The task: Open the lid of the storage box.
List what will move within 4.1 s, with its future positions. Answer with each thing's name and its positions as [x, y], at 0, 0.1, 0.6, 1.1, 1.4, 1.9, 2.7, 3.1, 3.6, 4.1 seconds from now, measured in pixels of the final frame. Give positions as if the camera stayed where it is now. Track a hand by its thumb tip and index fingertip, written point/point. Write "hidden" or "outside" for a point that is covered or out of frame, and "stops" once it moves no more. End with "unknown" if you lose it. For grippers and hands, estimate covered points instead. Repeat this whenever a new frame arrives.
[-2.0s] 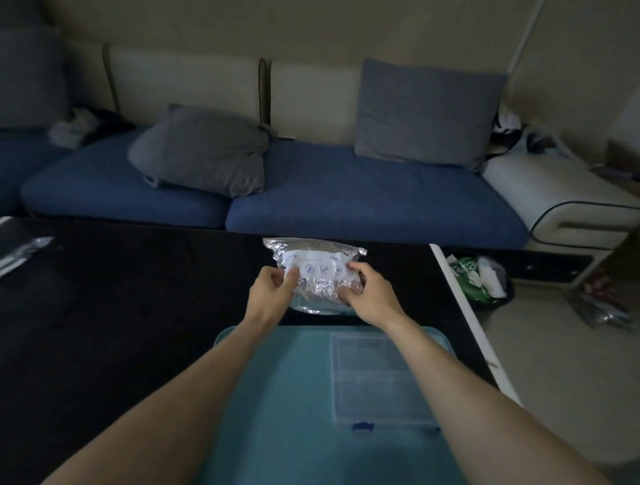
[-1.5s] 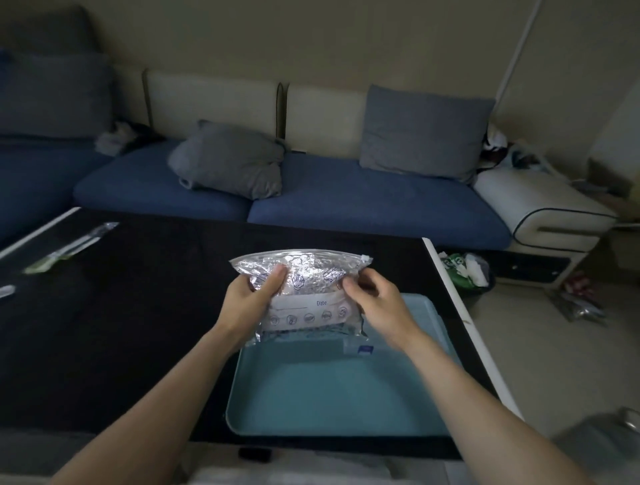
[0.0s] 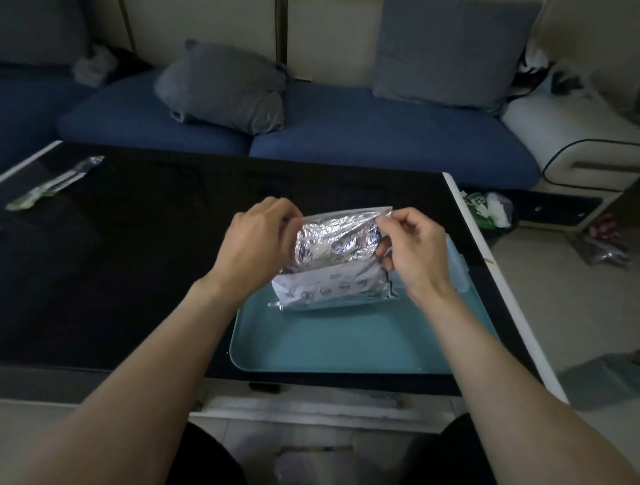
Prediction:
silver foil packaging bag: [334, 259] [335, 253] [297, 209] [293, 243] [285, 228] [279, 226] [276, 232] stops
clear plastic storage box with hinged lid: [450, 268] [450, 268] [450, 268] [450, 268] [450, 268] [450, 268] [408, 261] [409, 260] [411, 262] [415, 268]
left hand: [299, 217]/[299, 221] [278, 211]/[279, 214] [264, 202]/[243, 201] [287, 255]/[275, 208] [275, 236]/[281, 188] [309, 238]/[291, 201] [376, 273]/[372, 251] [374, 289]/[364, 251] [380, 287]/[368, 246] [383, 291]/[360, 265]
right hand: [379, 219]/[379, 230] [390, 217]/[391, 227] [348, 204]/[351, 209] [302, 238]/[340, 208] [304, 237]/[333, 194] [338, 241]/[340, 217] [428, 293]/[426, 265] [445, 288]/[434, 260] [451, 291]/[455, 238] [441, 311]/[439, 267]

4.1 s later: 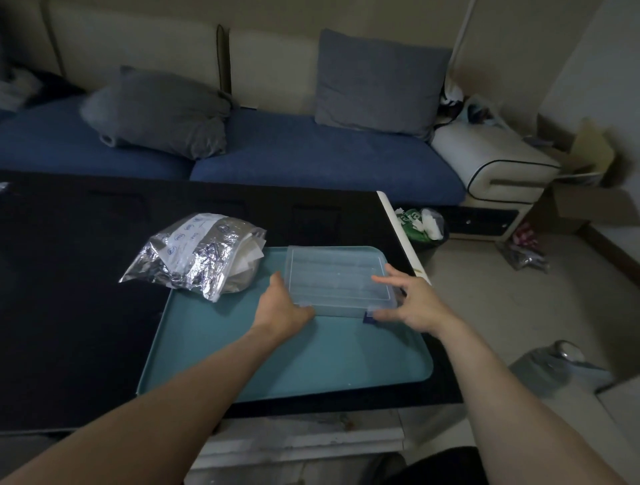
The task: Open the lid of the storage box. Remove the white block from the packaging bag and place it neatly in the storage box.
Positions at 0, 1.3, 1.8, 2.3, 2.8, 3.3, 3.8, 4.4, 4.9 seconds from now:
silver foil packaging bag: [200, 255] [200, 255] [193, 249] [191, 250] [191, 251] [175, 253] [191, 255] stops
stack of white square pads: hidden hidden hidden hidden [248, 255] [276, 244] [294, 238] [293, 261] [303, 264]
left hand: [312, 307]/[290, 283] [246, 266]/[231, 218] [219, 262]/[223, 230] [221, 267]/[215, 237] [228, 264]/[216, 234] [254, 263]/[249, 223] [305, 271]/[264, 206] [289, 259]/[295, 256] [282, 258]/[292, 263]
right hand: [370, 322]/[369, 279] [272, 259]/[275, 244] [229, 258]/[233, 245] [242, 253]/[238, 250] [236, 261]/[241, 253] [283, 246]/[283, 246] [303, 243]/[301, 240] [306, 266]/[309, 260] [321, 265]/[321, 251]

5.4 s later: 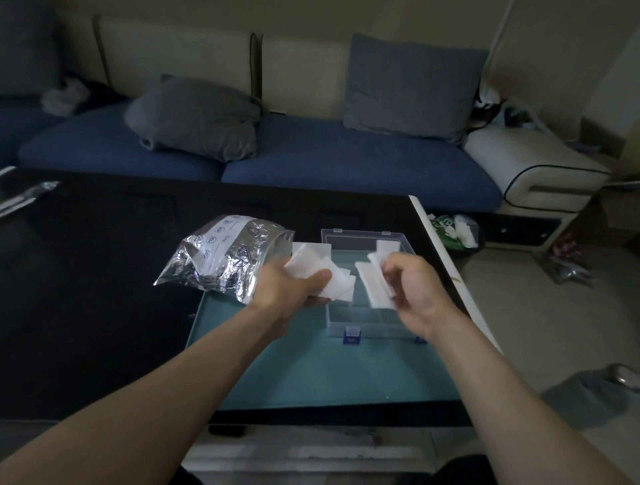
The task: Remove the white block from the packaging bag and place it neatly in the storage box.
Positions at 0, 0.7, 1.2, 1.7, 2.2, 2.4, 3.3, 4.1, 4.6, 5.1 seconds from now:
stack of white square pads: [342, 275] [339, 268] [335, 282] [333, 288] [331, 288] [342, 289] [322, 286] [318, 277] [313, 273] [323, 273]
left hand: [328, 276]/[318, 267] [320, 273]/[321, 276] [311, 257]/[339, 280] [322, 279]/[316, 297] [329, 267]/[348, 281] [321, 273]/[339, 294] [328, 295]/[326, 291] [310, 267]/[317, 267] [319, 266]/[327, 276] [325, 257]/[328, 275]
right hand: [379, 272]/[378, 273] [340, 269]/[342, 267] [320, 279]/[336, 281] [326, 275]/[331, 274] [320, 284]/[333, 274] [335, 281]/[344, 279] [346, 236]/[342, 266] [322, 288]/[328, 287] [309, 279]/[332, 291] [324, 267]/[330, 280]

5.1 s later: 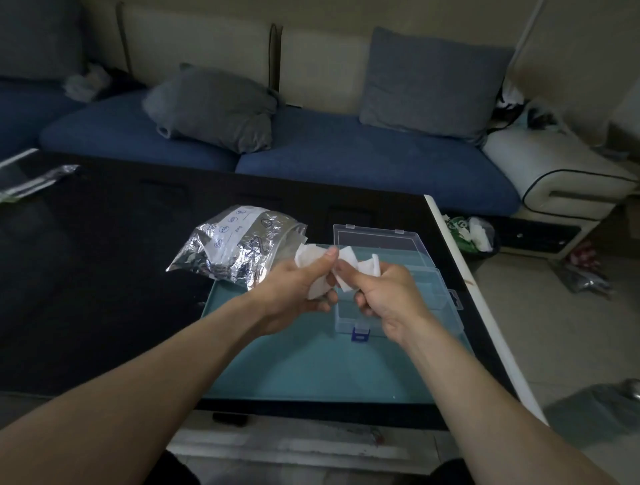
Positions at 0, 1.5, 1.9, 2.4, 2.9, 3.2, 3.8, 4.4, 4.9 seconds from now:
stack of white square pads: [335, 268] [325, 282] [321, 281] [322, 293] [317, 285] [317, 286] [318, 284] [312, 283] [341, 293]
left hand: [338, 252]/[341, 271] [332, 247]/[364, 267] [346, 290]/[352, 288] [352, 279]/[359, 280] [345, 269]/[355, 278] [354, 281]/[356, 299] [351, 272]/[360, 279] [353, 293]/[350, 291] [336, 263]/[356, 291]
right hand: [337, 262]/[342, 275] [331, 256]/[340, 265] [346, 265]/[338, 254] [311, 329]/[313, 256] [307, 319]/[314, 239] [307, 324]/[307, 247] [306, 320]/[308, 233] [338, 314]/[322, 255] [349, 285]/[355, 269]

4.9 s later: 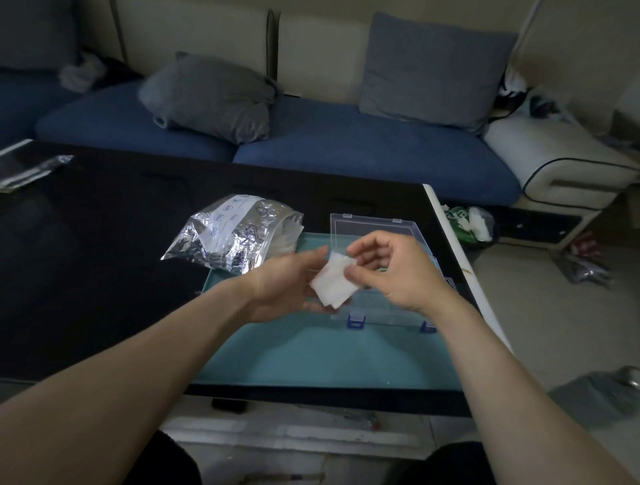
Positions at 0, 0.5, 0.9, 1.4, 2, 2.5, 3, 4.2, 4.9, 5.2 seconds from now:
stack of white square pads: [335, 280] [343, 263] [347, 266] [348, 264] [353, 276] [356, 266] [352, 270] [345, 272] stops
left hand: [331, 250]/[351, 278] [328, 253]/[327, 261] [325, 252]/[333, 262] [325, 253]/[331, 261] [339, 265]/[342, 290] [333, 262]/[340, 280] [324, 261]/[327, 280] [342, 296]/[331, 272] [304, 227]/[311, 225] [264, 234]/[250, 219]
right hand: [343, 272]/[349, 255] [344, 263]/[350, 247] [352, 265]/[352, 245] [354, 263]/[359, 245] [351, 273]/[355, 252] [365, 258]/[367, 246] [358, 263]/[363, 249] [344, 261]/[357, 268] [350, 269]/[340, 273] [307, 248]/[300, 224]

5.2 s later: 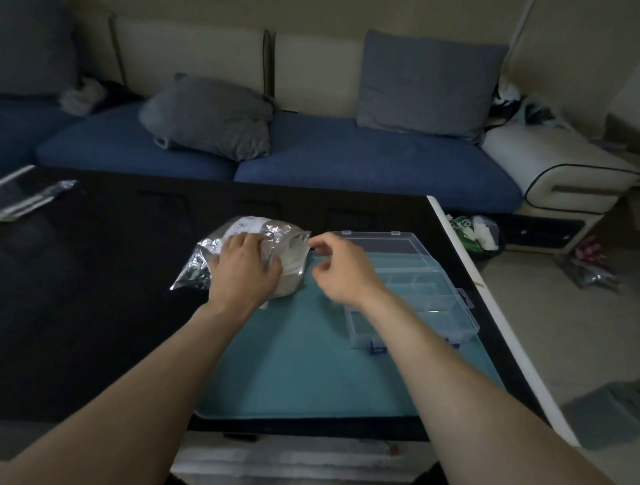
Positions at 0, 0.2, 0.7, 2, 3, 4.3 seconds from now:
silver foil packaging bag: [247, 256] [251, 256] [255, 265] [255, 268] [241, 270] [241, 270]
stack of white square pads: hidden hidden hidden [324, 277] [319, 281] [316, 263]
left hand: [275, 257]/[259, 241] [262, 245]/[265, 253] [251, 240]/[258, 256] [283, 264]/[268, 241] [333, 272]/[336, 272] [328, 256]/[319, 251]
right hand: [319, 269]/[310, 245] [275, 293]/[283, 254] [280, 272]/[289, 267] [339, 275]/[340, 281] [327, 281]/[343, 268] [335, 273]/[347, 269]

